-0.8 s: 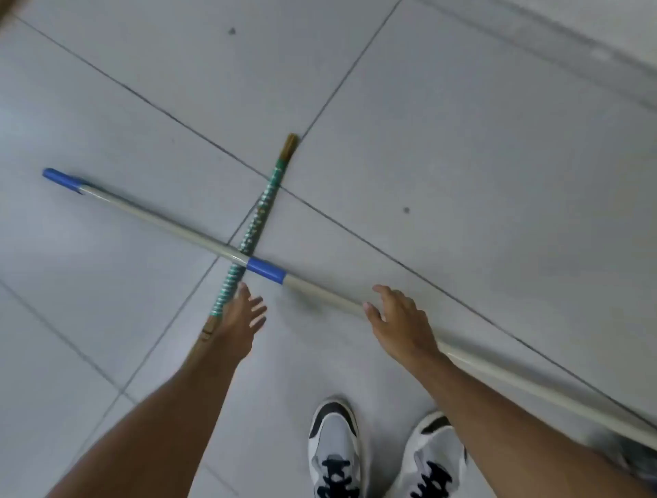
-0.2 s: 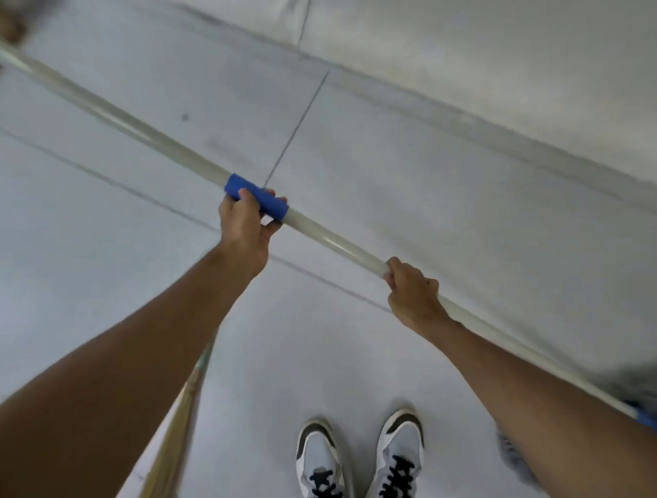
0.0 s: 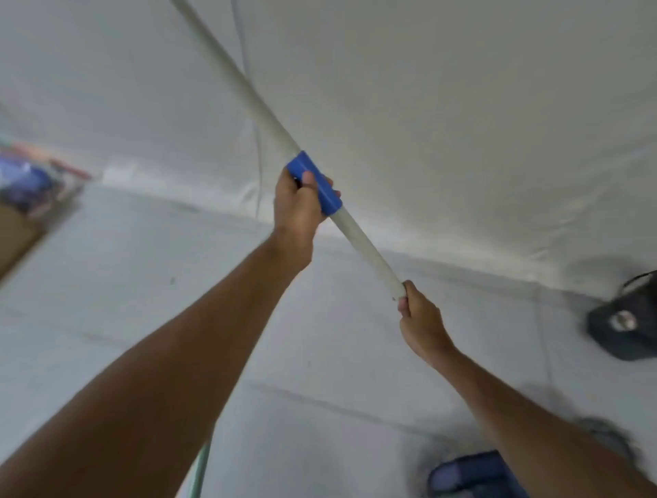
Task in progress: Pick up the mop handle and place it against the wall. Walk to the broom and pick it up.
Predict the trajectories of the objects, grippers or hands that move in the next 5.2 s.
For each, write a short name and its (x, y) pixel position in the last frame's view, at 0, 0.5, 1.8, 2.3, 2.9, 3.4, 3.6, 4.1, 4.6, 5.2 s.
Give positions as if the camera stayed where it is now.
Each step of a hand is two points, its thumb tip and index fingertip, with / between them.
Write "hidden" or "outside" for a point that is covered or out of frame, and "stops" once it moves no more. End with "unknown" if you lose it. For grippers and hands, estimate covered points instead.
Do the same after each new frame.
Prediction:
flat mop with white and blue handle: (364, 246) hidden outside outside outside outside outside stops

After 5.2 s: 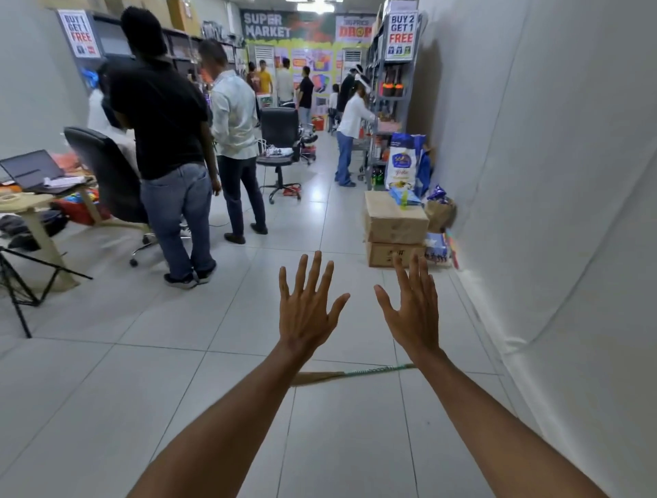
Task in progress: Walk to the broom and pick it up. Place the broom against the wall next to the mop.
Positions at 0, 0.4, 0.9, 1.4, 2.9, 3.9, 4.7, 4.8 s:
straw broom with green striped handle: (341, 375) (341, 375) (341, 375) (337, 378) (516, 220) hidden hidden hidden
left hand: (345, 295)/(328, 260) (318, 251)/(309, 233) (320, 272)/(315, 269) (328, 362)/(324, 358) (475, 211)/(480, 205) unknown
right hand: (377, 288)/(397, 254) (339, 256)/(351, 236) (348, 265)/(358, 258) (359, 355)/(359, 366) (579, 213)/(571, 222) unknown

